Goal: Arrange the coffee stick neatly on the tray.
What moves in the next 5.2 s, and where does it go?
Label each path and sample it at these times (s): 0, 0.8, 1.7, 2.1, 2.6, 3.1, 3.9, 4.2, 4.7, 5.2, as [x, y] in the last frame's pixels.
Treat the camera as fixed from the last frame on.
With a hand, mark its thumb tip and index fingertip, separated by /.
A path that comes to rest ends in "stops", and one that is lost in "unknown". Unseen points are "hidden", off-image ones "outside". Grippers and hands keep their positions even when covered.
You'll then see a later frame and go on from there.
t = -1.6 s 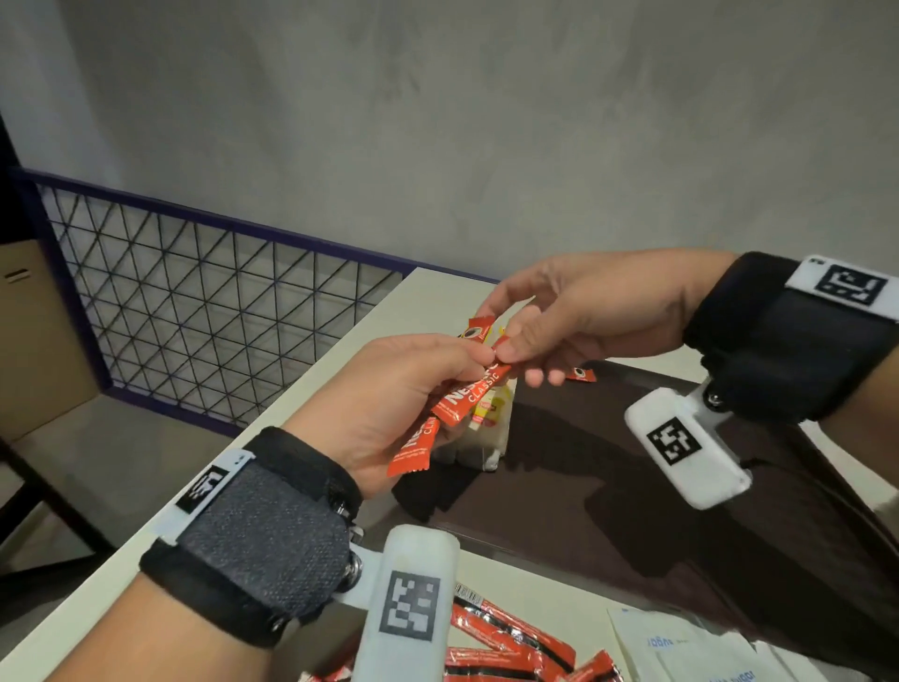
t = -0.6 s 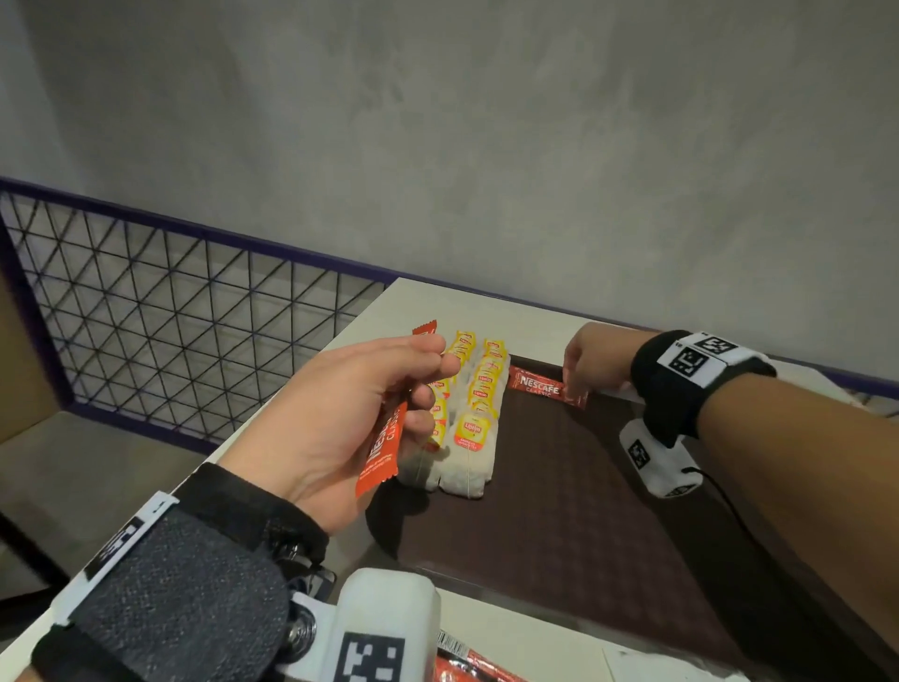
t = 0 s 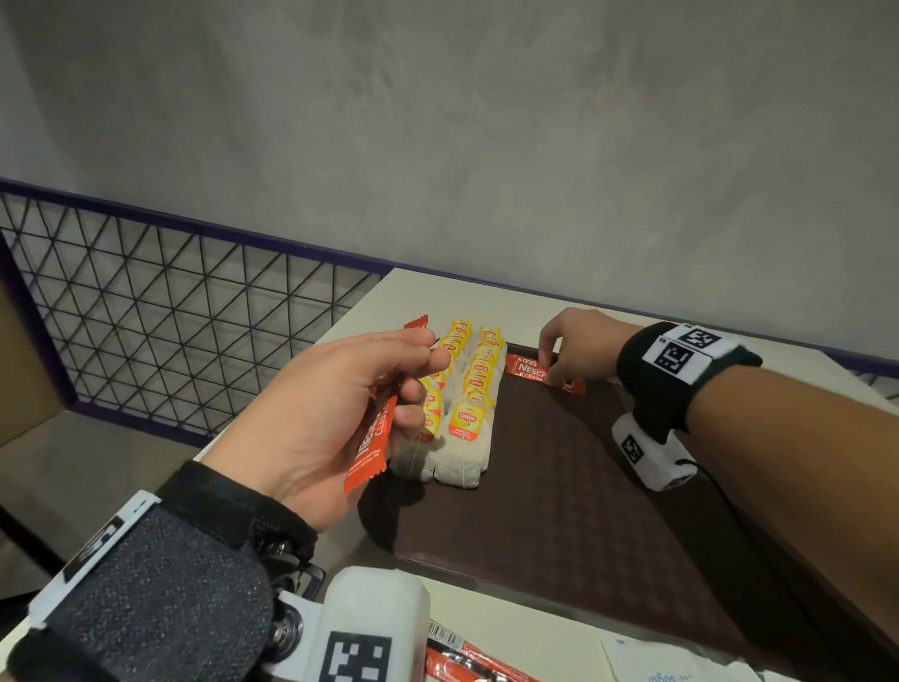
red Nescafe coffee stick: [381, 419] [441, 455] [571, 323] [547, 372] [539, 375] [535, 373] [542, 376] stops
red Nescafe coffee stick: hidden hidden [394, 424] [408, 406] [427, 398] [434, 397] [464, 384] [486, 395] [513, 325] [469, 327]
left hand: [430, 354]/[438, 341] [457, 438]/[491, 436] [393, 378]/[413, 327] [363, 393]/[369, 316] [390, 389]/[385, 320] [401, 389]/[391, 322] [435, 388]/[420, 322] [455, 395]/[435, 339] [511, 347]/[519, 337] [461, 310]/[477, 322]
right hand: [548, 378]/[546, 369] [492, 302]/[489, 325] [622, 332]/[613, 325] [591, 380]/[578, 373] [576, 388]/[571, 372] [561, 392]/[569, 376] [530, 319]/[543, 334] [504, 401]/[504, 401] [507, 272]/[500, 228] [526, 368]/[505, 351]

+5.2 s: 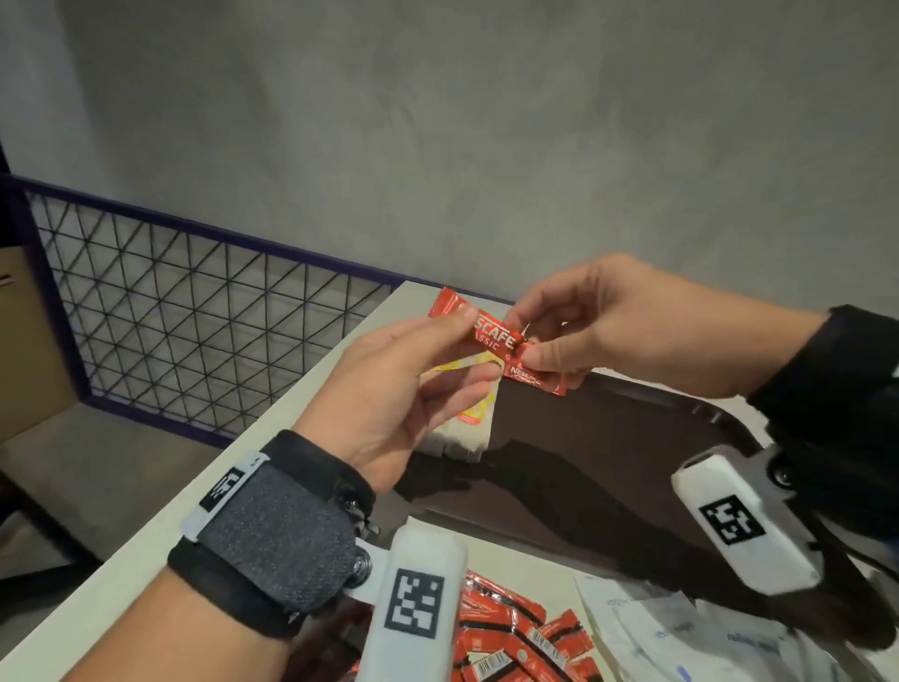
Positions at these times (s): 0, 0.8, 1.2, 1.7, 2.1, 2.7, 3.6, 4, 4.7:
red Nescafe coffee stick: [482, 328] [547, 387] [533, 381] [534, 377] [537, 379] [537, 381] [534, 388] stops
left hand: [477, 314]/[488, 324] [421, 314]/[429, 312] [419, 316]/[430, 316] [422, 318]/[433, 319] [425, 321]/[436, 321] [425, 321]/[436, 321] [414, 317]/[426, 318] [455, 278]/[450, 282] outside/[392, 678]
right hand: [522, 359]/[507, 346] [578, 400]/[575, 384] [556, 393]/[563, 379] [558, 387]/[561, 375] [568, 394]/[566, 385] [570, 395]/[566, 382] [561, 381]/[577, 379] [517, 645]/[507, 550] [537, 613]/[538, 630]

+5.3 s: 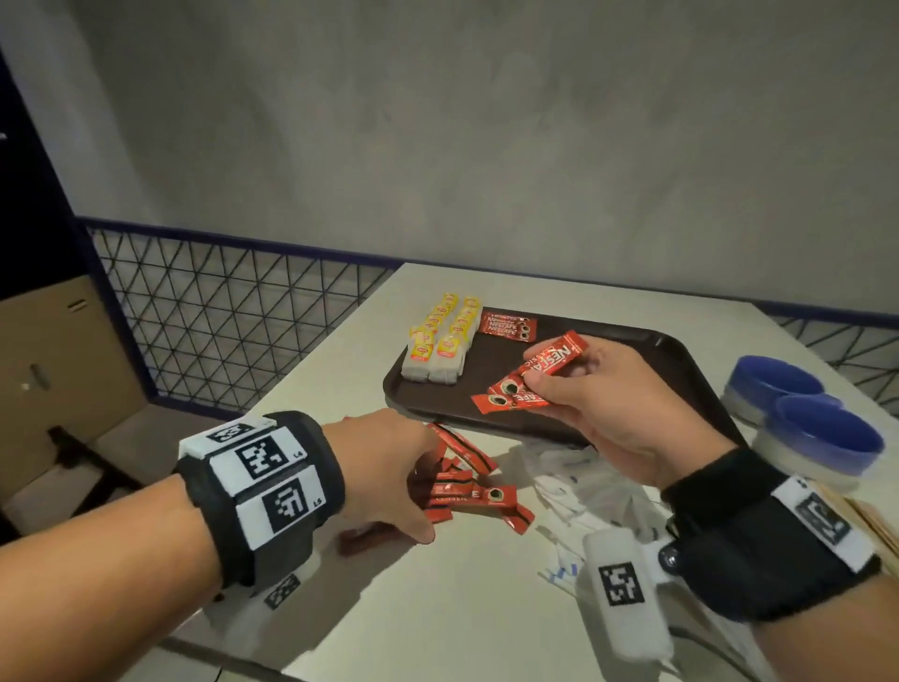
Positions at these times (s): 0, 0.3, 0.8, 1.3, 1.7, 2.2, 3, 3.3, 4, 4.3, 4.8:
red Nescafe coffee stick: [541, 366] [592, 334] [566, 252] [590, 241] [544, 259] [527, 289] [496, 283] [503, 283] [478, 273] [512, 309] [511, 338]
red Nescafe coffee stick: [510, 401] [557, 357] [534, 308] [494, 290] [518, 295] [520, 330] [489, 315] [489, 301] [488, 267] [519, 305] [514, 338]
red Nescafe coffee stick: [471, 495] [496, 453] [503, 457] stops
left hand: [439, 535]/[420, 481] [516, 439]/[475, 399] [525, 292]/[530, 295] [487, 291]/[488, 291] [511, 300]/[521, 300] [514, 295]/[527, 310] [481, 281]/[491, 294] [488, 293]/[495, 293] [451, 280]/[439, 253] [421, 283]/[420, 270] [415, 290]/[425, 289]
right hand: [527, 377]/[525, 357] [577, 342]/[574, 326] [551, 267]/[546, 262] [582, 255]/[571, 256] [528, 274]/[524, 276] [523, 310]/[526, 280] [523, 301]/[510, 303] [538, 278]/[522, 289] [523, 281]/[518, 275] [540, 309]/[538, 303] [539, 345]/[533, 339]

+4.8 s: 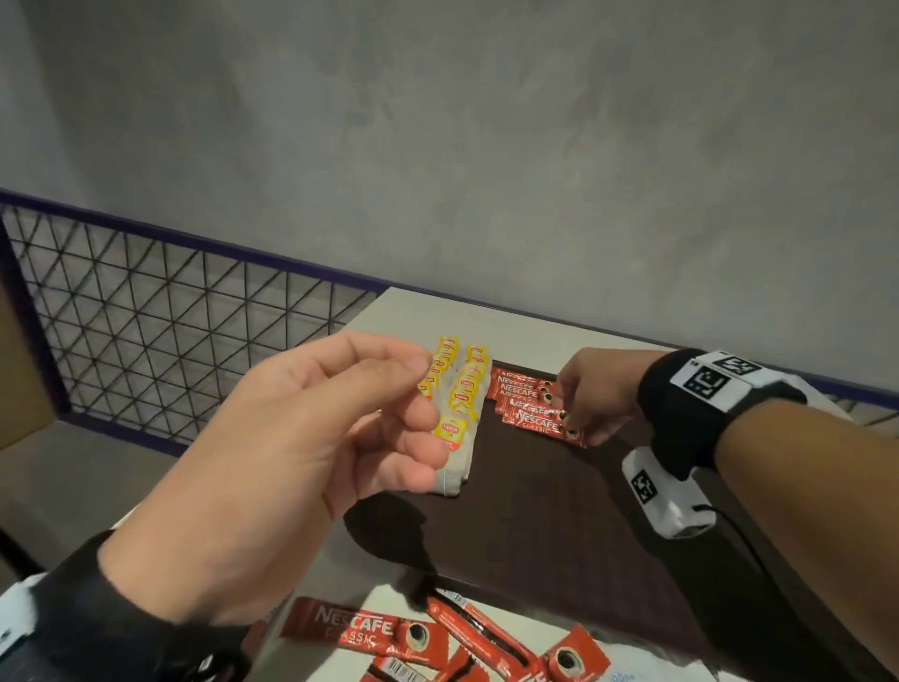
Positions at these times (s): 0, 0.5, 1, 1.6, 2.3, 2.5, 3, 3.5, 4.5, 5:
red Nescafe coffee stick: [542, 422] [533, 422] [531, 422] [527, 421] [517, 417] [525, 423] stops
red Nescafe coffee stick: [559, 664] [559, 664] [559, 664] [559, 664] [559, 664] [559, 664] [546, 676] outside [613, 641] [674, 606]
red Nescafe coffee stick: hidden hidden hidden hidden hidden hidden hidden hidden outside [651, 603]
red Nescafe coffee stick: [365, 630] [365, 630] [365, 630] [365, 630] [365, 630] [365, 630] [365, 630] [361, 622] [356, 585] [432, 494]
left hand: [426, 382]/[444, 375] [430, 383]/[441, 386] [422, 370]/[423, 370] [424, 376]/[425, 379] [410, 368]/[410, 370] [381, 342]/[373, 355] [482, 337]/[476, 350] [323, 626]/[258, 601] [309, 586]/[299, 591] outside/[402, 660]
right hand: [573, 427]/[563, 416] [551, 433]/[557, 407] [534, 436]/[566, 410] [538, 434]/[554, 396] [535, 435]/[548, 381] [535, 397]/[571, 372] [515, 661]/[554, 663] outside [477, 680]/outside outside/[630, 597]

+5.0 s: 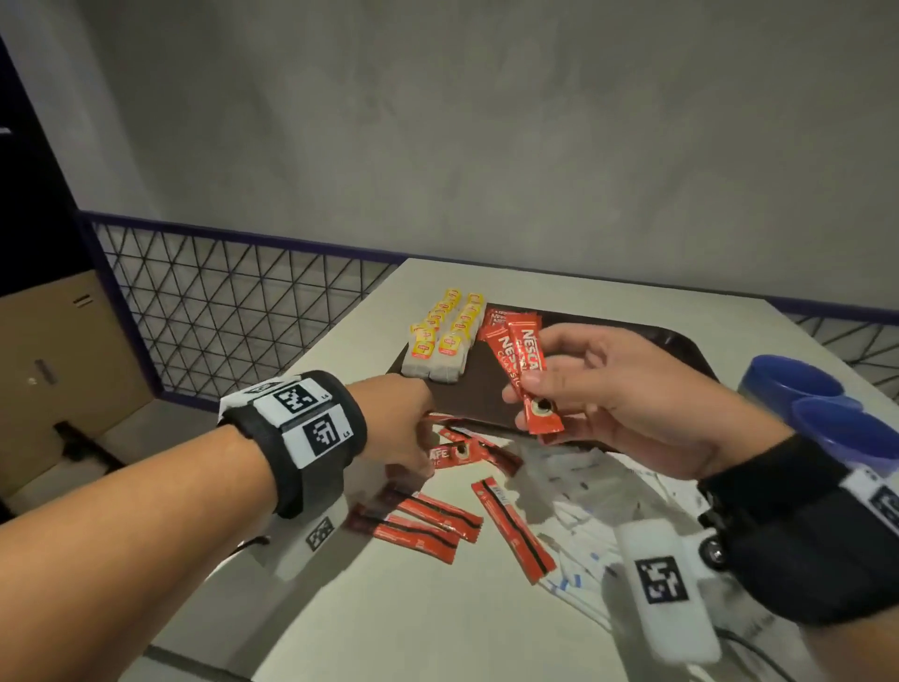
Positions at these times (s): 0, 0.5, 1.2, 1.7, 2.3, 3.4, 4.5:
red Nescafe coffee stick: [532, 373] [590, 349] [595, 347] [566, 347] [570, 343] [547, 327] [519, 353]
red Nescafe coffee stick: [508, 359] [567, 330] [550, 342] [560, 337] [573, 331] [553, 293] [519, 340]
red Nescafe coffee stick: [429, 359] [468, 302] [494, 309] [495, 313] [499, 315] [464, 274] [376, 284]
red Nescafe coffee stick: [447, 456] [469, 329] [511, 302] [516, 304] [527, 310] [487, 268] [390, 277]
left hand: [437, 469]/[420, 446] [481, 338]/[487, 342] [547, 317]/[540, 330] [545, 323]/[541, 335] [548, 335]/[547, 338] [520, 290]/[510, 294] [418, 285]/[418, 291]
right hand: [521, 385]/[505, 363] [581, 355]/[569, 330] [591, 353]/[570, 328] [588, 351]/[572, 353] [614, 336]/[603, 327] [564, 320]/[568, 298] [518, 357]/[523, 350]

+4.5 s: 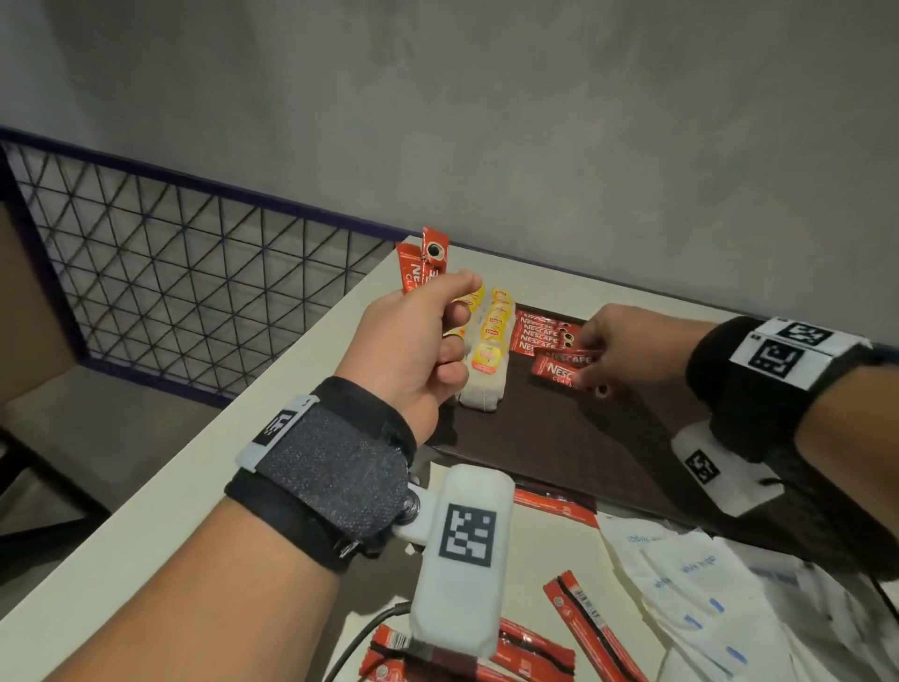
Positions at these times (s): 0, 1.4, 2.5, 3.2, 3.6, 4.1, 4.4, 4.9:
red Nescafe coffee stick: [566, 374] [552, 384] [547, 383] [551, 372] stops
red Nescafe coffee stick: [569, 359] [547, 360] [539, 359] [539, 359] hidden hidden hidden hidden
red Nescafe coffee stick: [410, 270] [407, 277] [403, 272] [460, 293] [534, 336] [518, 368] [538, 385] [575, 331]
red Nescafe coffee stick: [434, 262] [425, 268] [424, 263] [474, 326] [541, 387] [604, 384] [584, 400] [624, 260]
left hand: [475, 278]/[471, 286] [466, 289]/[469, 296] [466, 285]/[468, 293] [471, 306]/[527, 319] [551, 364]/[583, 396] [545, 327]/[562, 373] [563, 347]/[595, 388] [579, 343]/[580, 342]
right hand: [568, 381]/[573, 371] [559, 356]/[551, 348] [543, 383]/[552, 373] [536, 342]/[545, 335] [575, 367]/[570, 330] [676, 371]/[626, 311] [617, 379]/[597, 340] [677, 282]/[684, 269]

